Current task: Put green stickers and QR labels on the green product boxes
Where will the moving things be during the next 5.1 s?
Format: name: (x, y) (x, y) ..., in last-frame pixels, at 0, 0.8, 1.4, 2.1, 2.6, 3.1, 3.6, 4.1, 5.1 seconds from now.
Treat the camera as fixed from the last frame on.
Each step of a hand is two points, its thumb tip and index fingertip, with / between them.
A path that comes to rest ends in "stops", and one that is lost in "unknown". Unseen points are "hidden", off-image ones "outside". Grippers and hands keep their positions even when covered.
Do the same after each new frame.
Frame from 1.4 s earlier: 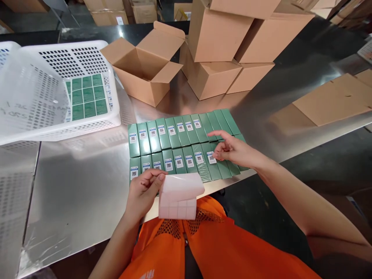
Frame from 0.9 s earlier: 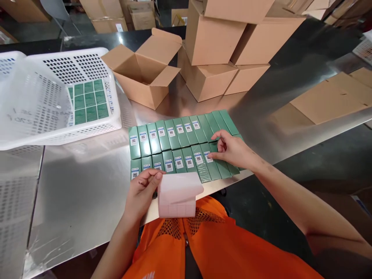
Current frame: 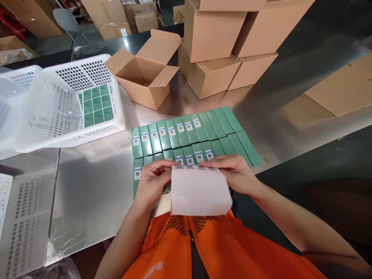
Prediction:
QR label backing sheet: (199, 191) (195, 179) (194, 179) (195, 178) (193, 180) (194, 182) (193, 181) (193, 182) (198, 182)
white QR label: hidden (217, 131) (206, 122) stops
white QR label: hidden (200, 162) (199, 163) (222, 142) (219, 153) stops
white QR label: hidden (191, 165) (193, 166) (191, 165) (191, 166) (190, 164) (214, 119) (206, 122) (214, 119)
white QR label: hidden (183, 163) (182, 164) (181, 162) (181, 164) (181, 163) (182, 164) (180, 166) (230, 149)
left hand: (177, 171)/(176, 167) (185, 166)/(180, 168) (183, 166)/(181, 169) (184, 166)/(180, 168) (183, 167)/(180, 169) (183, 167)/(180, 168) (184, 166)/(181, 169) (183, 167)/(181, 169) (182, 164)/(182, 170)
right hand: (208, 169)/(200, 165) (217, 130)/(220, 131) (204, 122)/(207, 108) (223, 144)/(226, 144) (220, 151)/(226, 137) (196, 162)/(194, 163) (213, 119)/(218, 104) (203, 128)/(207, 119) (229, 148)/(229, 133)

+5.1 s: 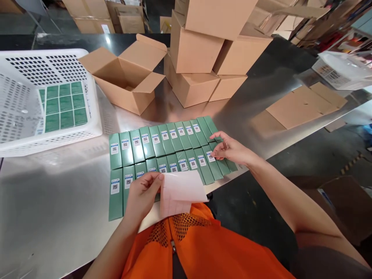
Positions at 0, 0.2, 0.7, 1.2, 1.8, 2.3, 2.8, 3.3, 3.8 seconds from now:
QR label backing sheet: (181, 191) (181, 191) (179, 188) (192, 193) (201, 187) (194, 185) (194, 186) (196, 190) (193, 187)
white QR label: hidden hidden hidden (207, 183) (211, 166) (219, 151) (211, 157) (218, 153) (218, 153)
white QR label: hidden hidden hidden (197, 183) (199, 168) (197, 171) (198, 172) (211, 118) (205, 124)
white QR label: hidden hidden hidden (186, 182) (191, 169) (189, 172) stops
left hand: (166, 173)/(165, 179) (165, 174)/(164, 180) (161, 163)/(159, 171) (170, 165)/(177, 170) (187, 171)/(180, 181) stops
right hand: (210, 155)/(210, 141) (210, 155)/(214, 141) (190, 192)/(178, 176) (210, 174)/(197, 181) (222, 164)/(220, 164) (220, 151)/(219, 132) (209, 155)/(211, 145) (210, 122)/(214, 120) (205, 126)/(204, 113)

